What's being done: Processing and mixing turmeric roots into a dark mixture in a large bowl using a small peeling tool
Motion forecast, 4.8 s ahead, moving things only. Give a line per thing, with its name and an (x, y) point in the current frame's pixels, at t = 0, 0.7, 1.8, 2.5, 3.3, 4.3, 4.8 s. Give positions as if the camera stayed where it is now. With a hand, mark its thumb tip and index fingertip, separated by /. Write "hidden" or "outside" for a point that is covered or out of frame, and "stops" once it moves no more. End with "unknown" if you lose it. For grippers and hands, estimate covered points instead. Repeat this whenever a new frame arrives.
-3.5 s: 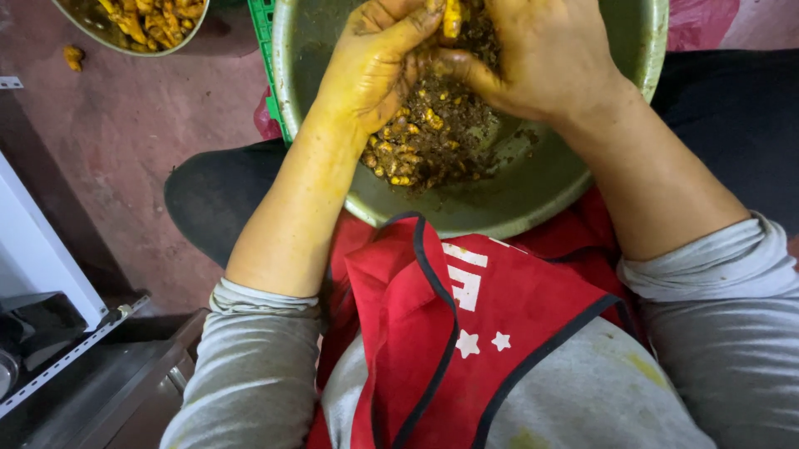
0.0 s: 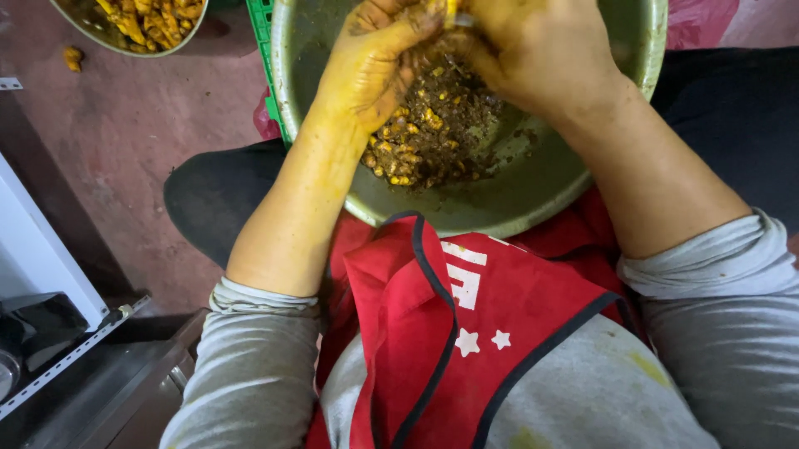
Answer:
small metal peeling knife: (463, 19) (449, 6) (457, 5) (459, 3) outside outside (481, 58)
slender turmeric root: (449, 11) (427, 6) (442, 7) (445, 1) (442, 6) hidden hidden
left hand: (440, 15)/outside (433, 9)/outside (446, 14)/outside (453, 17)/outside (433, 8)/outside outside (373, 78)/(391, 74)
right hand: (450, 46)/(489, 26) (459, 20)/(464, 20) (463, 14)/(475, 40) (464, 7)/(465, 36) (463, 8)/(448, 30) (476, 13)/outside (499, 73)/(506, 67)

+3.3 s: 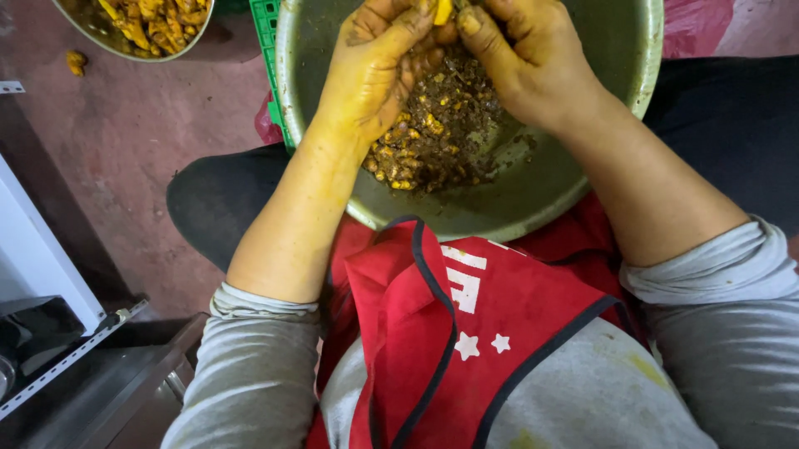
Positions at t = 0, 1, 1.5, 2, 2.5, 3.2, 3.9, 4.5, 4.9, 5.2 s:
small metal peeling knife: (461, 5) (464, 0) (480, 63) (473, 39) (464, 9) (460, 29) (465, 27) (466, 19) (457, 34) (471, 7)
knobby turmeric root: hidden hidden hidden (434, 1) (450, 12) (452, 11) (457, 15) stops
left hand: (433, 13)/outside outside (373, 82)/(391, 78) (439, 10)/(443, 1) (447, 30)/outside (444, 22)/(455, 2) (445, 37)/(457, 3) (450, 32)/(469, 6) (447, 34)/(464, 5) (448, 20)/(459, 5)
right hand: (462, 13)/(448, 35) (475, 19)/(469, 3) (498, 78)/(504, 72) (465, 35)/outside (460, 48)/(500, 21) (456, 41)/(499, 35) (459, 47)/(481, 16) (459, 49)/(478, 17) (457, 51)/(486, 30) (456, 60)/(487, 11)

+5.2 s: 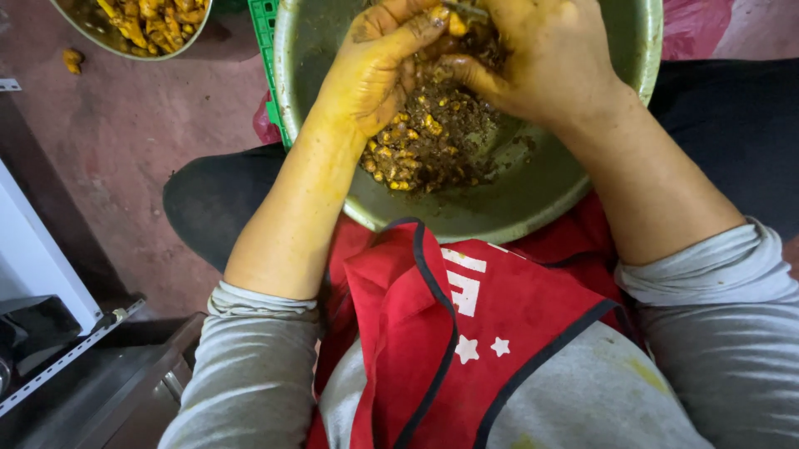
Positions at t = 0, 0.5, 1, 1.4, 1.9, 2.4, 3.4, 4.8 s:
right hand: (453, 62)/(484, 13) (456, 56)/(478, 8) (451, 51)/(492, 18) (460, 42)/(482, 11) (457, 44)/(501, 20) (459, 45)/(495, 20) (455, 60)/(504, 23) (451, 51)/(497, 13)

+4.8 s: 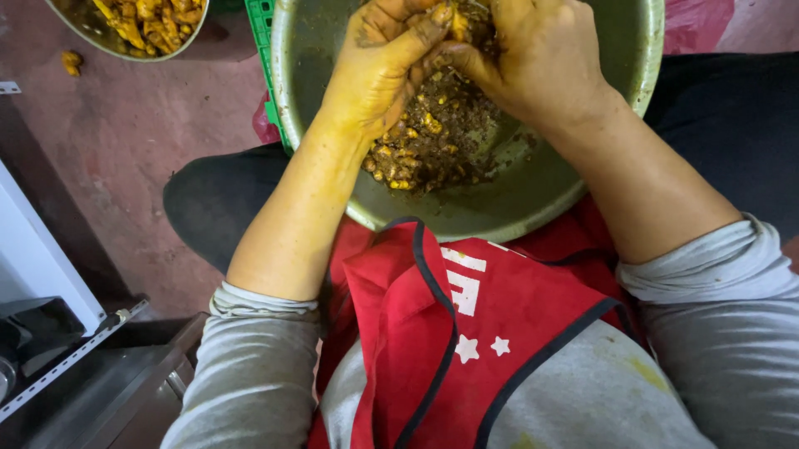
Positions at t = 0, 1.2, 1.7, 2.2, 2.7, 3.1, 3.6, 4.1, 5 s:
small metal peeling knife: hidden hidden hidden hidden (478, 6) (466, 11) (456, 24) stops
knobby turmeric root: (456, 22) (452, 20) (455, 20) (443, 11) (454, 17) (449, 19) (455, 14) (453, 14) (447, 13)
left hand: (445, 26)/(447, 2) (441, 26)/outside (446, 24)/outside (430, 10)/outside (441, 30)/(445, 3) (439, 26)/(443, 2) (442, 31)/(448, 7) (441, 26)/(446, 5) (438, 23)/outside
right hand: (449, 48)/(496, 9) (458, 44)/(498, 15) (457, 42)/(496, 12) (450, 56)/(476, 45) (453, 40)/(491, 17) (460, 43)/outside (445, 44)/(475, 29) (458, 56)/(475, 37) (448, 43)/(482, 37)

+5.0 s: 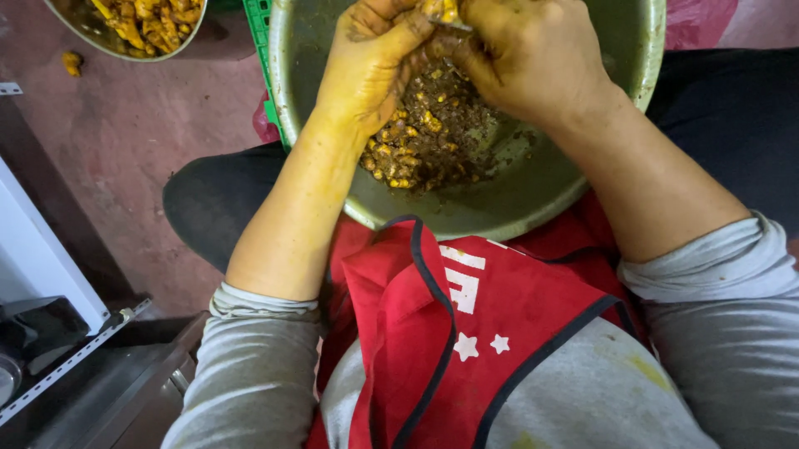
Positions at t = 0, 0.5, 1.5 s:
small metal peeling knife: (454, 25) (460, 17) (467, 5)
right hand: (447, 40)/(481, 34) (450, 34)/(488, 24) (453, 39)/(481, 7)

